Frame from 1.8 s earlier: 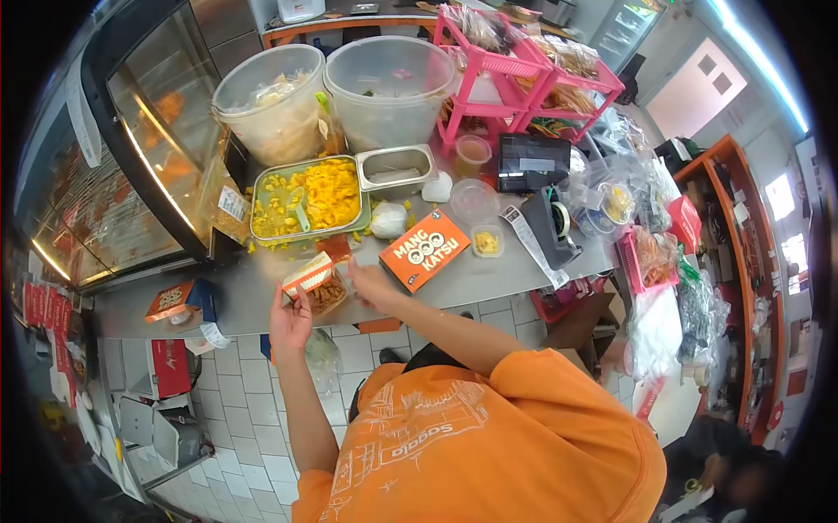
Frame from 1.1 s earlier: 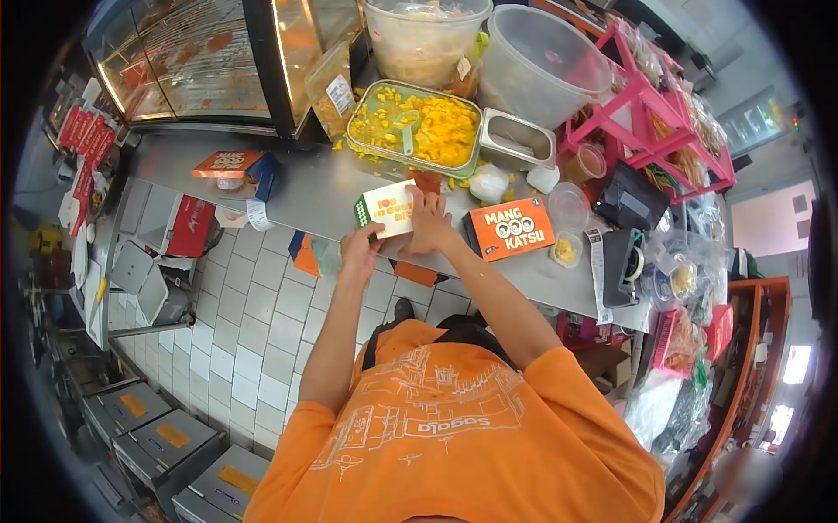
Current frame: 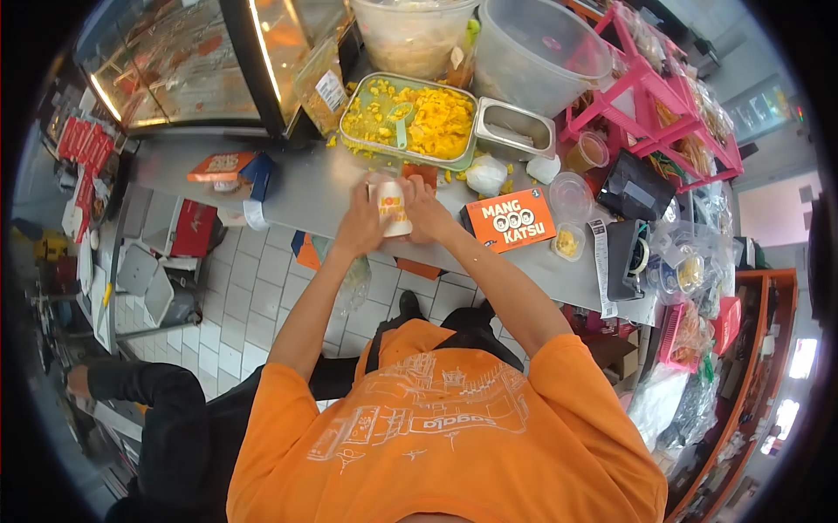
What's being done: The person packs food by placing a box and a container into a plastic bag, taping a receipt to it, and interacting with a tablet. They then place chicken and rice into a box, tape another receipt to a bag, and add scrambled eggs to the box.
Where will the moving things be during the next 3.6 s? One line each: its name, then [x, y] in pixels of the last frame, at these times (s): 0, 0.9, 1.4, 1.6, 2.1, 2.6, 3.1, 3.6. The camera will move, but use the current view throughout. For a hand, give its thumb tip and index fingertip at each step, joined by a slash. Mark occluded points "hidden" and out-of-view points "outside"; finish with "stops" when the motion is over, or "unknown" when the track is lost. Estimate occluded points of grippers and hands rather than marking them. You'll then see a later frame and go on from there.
white 'joy in every bite' box: [392, 208] [428, 233] [486, 248] [488, 231] [490, 218] [478, 199] [422, 179] [422, 179]
left hand: [399, 213]/[385, 182] [512, 308]/[526, 265] [571, 318]/[585, 289] [565, 301]/[579, 264] [559, 297]/[538, 219] [558, 272]/[551, 226] [630, 353]/[641, 333] [672, 410]/[680, 412]
right hand: [406, 238]/[403, 182] [644, 278]/[631, 283] [623, 317]/[613, 320] [592, 307]/[580, 313] [552, 269]/[544, 284] [582, 287]/[580, 290] [651, 429]/[660, 420] [651, 419]/[653, 419]

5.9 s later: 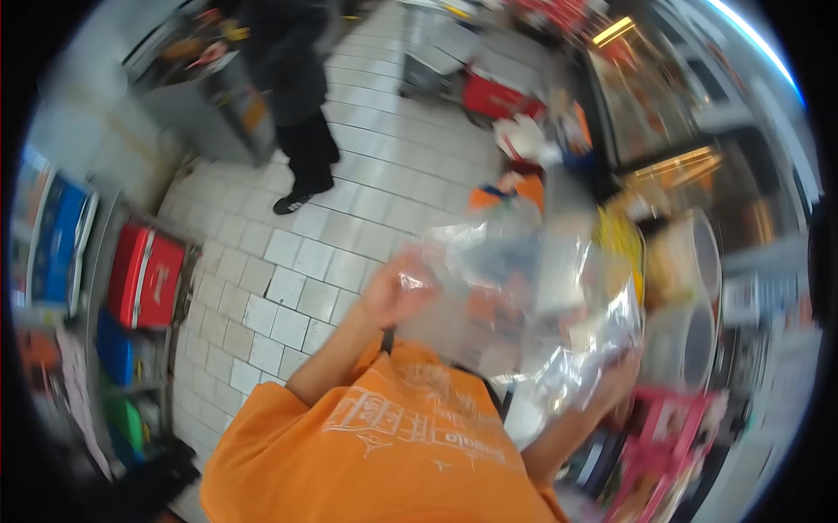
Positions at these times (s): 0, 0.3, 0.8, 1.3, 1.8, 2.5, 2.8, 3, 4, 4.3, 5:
white 'joy in every bite' box: [563, 272] [563, 272] [563, 272] [563, 272] [563, 272] [563, 272] [563, 272] [563, 330] [588, 277] [597, 256] [597, 256]
orange and blue Mang Katsu box: [577, 347] [577, 347] [577, 347] [577, 347] [577, 347] [577, 347] [577, 347] [567, 331] [560, 262] [577, 316] [530, 318]
clear plastic bag: [524, 307] [547, 330] [552, 339] [542, 323] [604, 308] [601, 314] [566, 259] [542, 228] [594, 257] [588, 307] [588, 320]
left hand: [413, 259]/[448, 252] [484, 309]/[519, 293] [587, 314]/[629, 290] [557, 311]/[577, 322] [573, 305]/[583, 301] [603, 224]/[620, 203] [578, 204]/[577, 208] [563, 197]/[557, 197] [595, 305]/[610, 315] [569, 306]/[569, 307] [609, 287]/[621, 292]
right hand: [626, 346]/[628, 331] [630, 386]/[626, 373] [587, 345]/[576, 349] [575, 327]/[583, 335] [604, 314]/[610, 326] [619, 401]/[630, 402] [595, 348]/[632, 326] [580, 333]/[616, 305] [611, 254]/[599, 248] [622, 331]/[610, 315] [578, 330]/[575, 337]

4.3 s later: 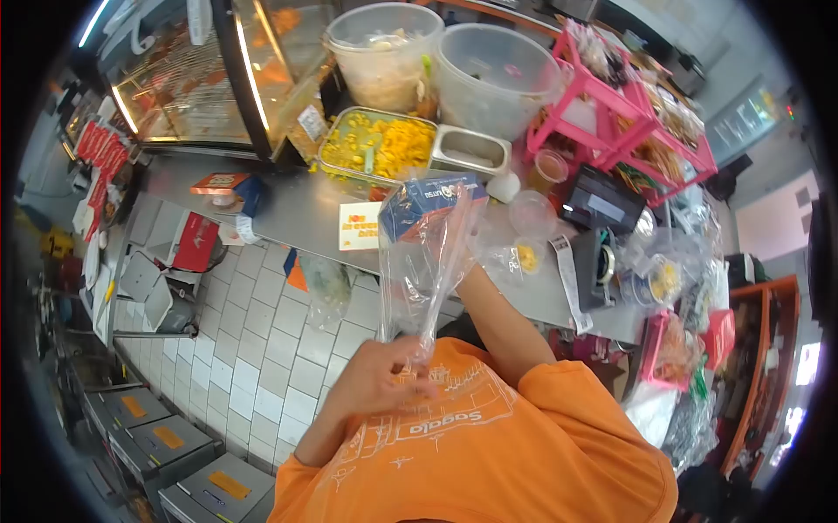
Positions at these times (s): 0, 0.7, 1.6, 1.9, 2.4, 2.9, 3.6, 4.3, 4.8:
white 'joy in every bite' box: [363, 225] [363, 225] [445, 255] [459, 263] stops
orange and blue Mang Katsu box: [432, 209] [433, 260] stops
small clear tub of yellow food: [525, 258] [525, 258] [525, 258] [524, 256] [385, 248] [428, 250] stops
clear plastic bag: [426, 255] [438, 263] [440, 235] [452, 230] [436, 210] [452, 228] [558, 239] [525, 248] [533, 247]
left hand: [425, 372]/[426, 361] [405, 273]/[413, 248] [399, 233]/[404, 168] [388, 218]/[388, 162] [390, 221]/[392, 164] [392, 214]/[402, 157] [534, 252]/[490, 205] [507, 233]/[472, 199] [531, 216]/[503, 188]
right hand: [462, 192]/[439, 197] [454, 295]/[461, 288] [441, 276]/[445, 225] [533, 267]/[540, 229] [393, 259]/[402, 217] [532, 231]/[546, 226] [674, 200]/[669, 195] [705, 281]/[702, 277] [673, 292]/[676, 297]

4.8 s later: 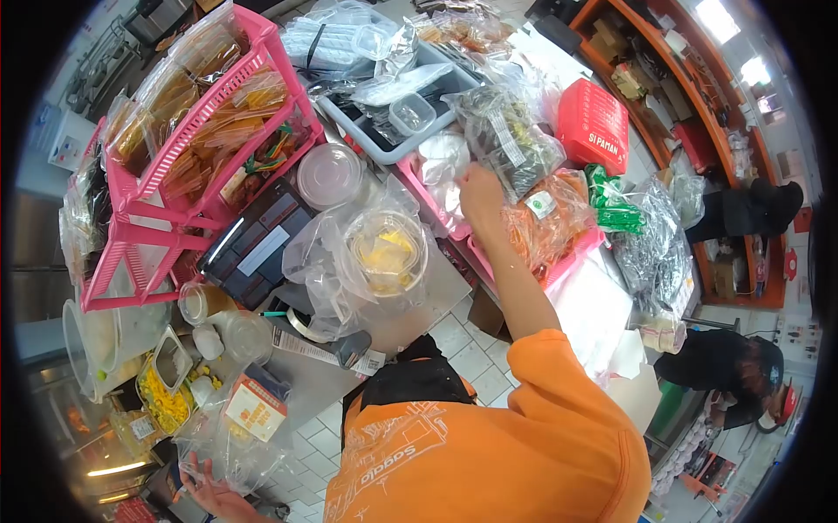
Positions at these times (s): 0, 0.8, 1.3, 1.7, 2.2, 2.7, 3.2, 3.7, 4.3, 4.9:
white 'joy in every bite' box: [254, 411] [254, 411] [254, 411] [254, 411] [254, 411] [268, 386] [253, 399] [210, 421] [176, 456] [240, 450]
orange and blue Mang Katsu box: [259, 396] [259, 396] [259, 396] [259, 396] [259, 396] [278, 373] [275, 369] [272, 364] [225, 387] [288, 406]
small clear tub of yellow food: [246, 418] [246, 418] [246, 418] [246, 418] [246, 418] [256, 403] hidden hidden hidden hidden
clear plastic bag: [238, 429] [215, 459] [214, 476] [216, 453] [204, 472] [224, 437] [225, 453] [213, 450] [186, 467] [242, 452]
small white packet: [452, 194] outside [251, 469] hidden hidden hidden hidden hidden hidden hidden
left hand: [198, 479]/[182, 462] [194, 496]/[173, 486] [209, 502]/[184, 487] [209, 505]/[176, 488] [200, 500]/[167, 485] [243, 466]/[203, 447] [245, 447]/[220, 432] [181, 436]/[189, 423] [162, 457]/[169, 444] [233, 460]/[224, 451]
right hand: [457, 182]/[469, 178] outside [245, 465]/[243, 461] [228, 450]/[223, 446] [230, 462]/[216, 446] [277, 433]/[219, 389] [232, 467]/[204, 445] [258, 455]/[231, 473] [213, 465]/[194, 481] [178, 354]/[178, 351]

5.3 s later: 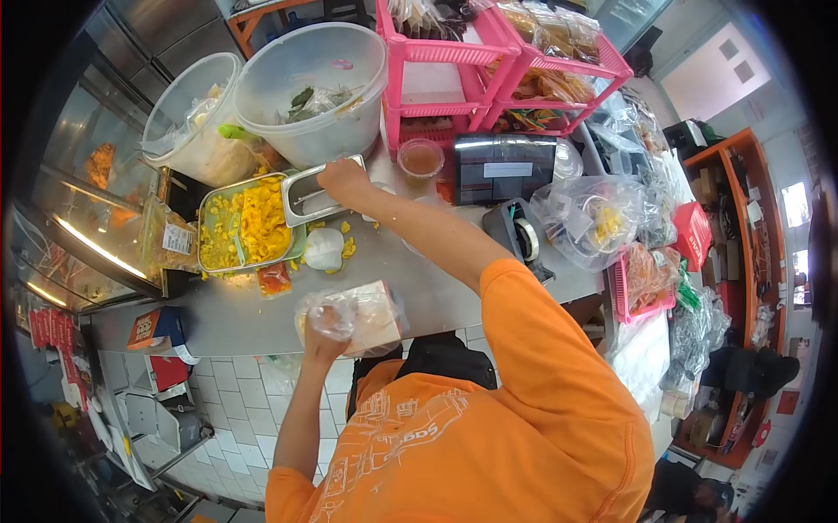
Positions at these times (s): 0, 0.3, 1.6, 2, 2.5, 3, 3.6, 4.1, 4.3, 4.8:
white 'joy in every bite' box: [369, 315] [383, 299] [371, 295] stops
clear plastic bag: [351, 319] [361, 304] [358, 311] [347, 321] [351, 307] [354, 305] [354, 299] [349, 298] [352, 298] [358, 299]
thin white zip tie: [312, 195] [323, 168] hidden hidden [345, 294] [363, 293] [358, 295] [358, 299] hidden hidden
left hand: [348, 313]/[344, 309] [363, 295]/[355, 295] [375, 324]/[376, 308] [368, 325]/[367, 314] [346, 320]/[352, 305] [362, 307]/[365, 297] [357, 303]/[353, 298] [356, 303]/[351, 299] [358, 304]/[355, 298] [487, 277]/[477, 274]
right hand: [332, 184]/[332, 184] [342, 196]/[343, 198] [340, 173]/[345, 170] [360, 301]/[355, 296] [360, 301]/[361, 292] [370, 292]/[367, 286] [365, 294]/[364, 287] [363, 302]/[362, 293] [364, 297]/[367, 291] [548, 259]/[547, 273]

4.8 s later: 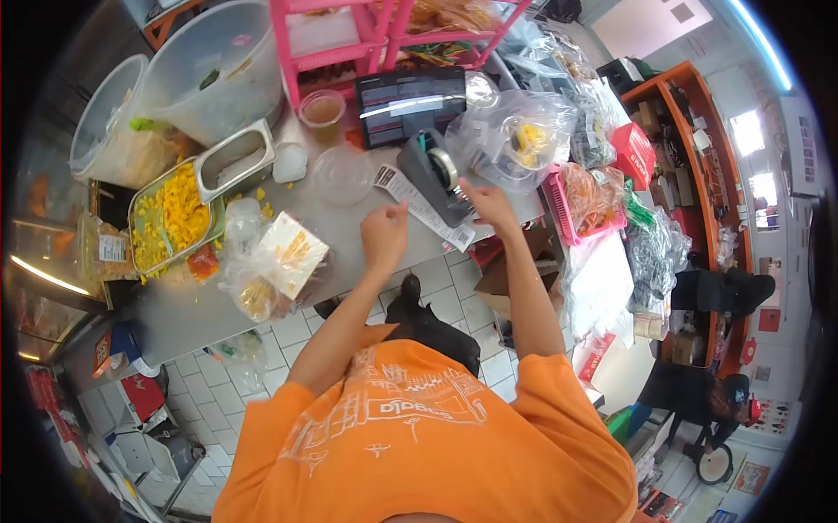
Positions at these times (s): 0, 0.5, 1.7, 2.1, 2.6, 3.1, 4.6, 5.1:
long paper receipt: [422, 207] [396, 225] [290, 273] [306, 276] [308, 272] [303, 273] [305, 265] [304, 263]
gray tape dispenser: [436, 177] [436, 177] [436, 177] [436, 177] [436, 177] [436, 177] [455, 183] [457, 182]
left hand: [405, 212]/[395, 212] [376, 204]/[360, 198] [283, 291]/[273, 264] [316, 308]/[299, 254] [311, 295]/[297, 251] [312, 295]/[295, 249] [312, 295]/[295, 250] [314, 297]/[290, 256]
right hand: [469, 183]/[473, 199] [487, 228]/[482, 232] [393, 215]/[399, 212] [468, 208]/[462, 211] [368, 255]/[372, 259] [358, 242]/[355, 242] [415, 123]/[444, 112] [415, 118]/[442, 110]

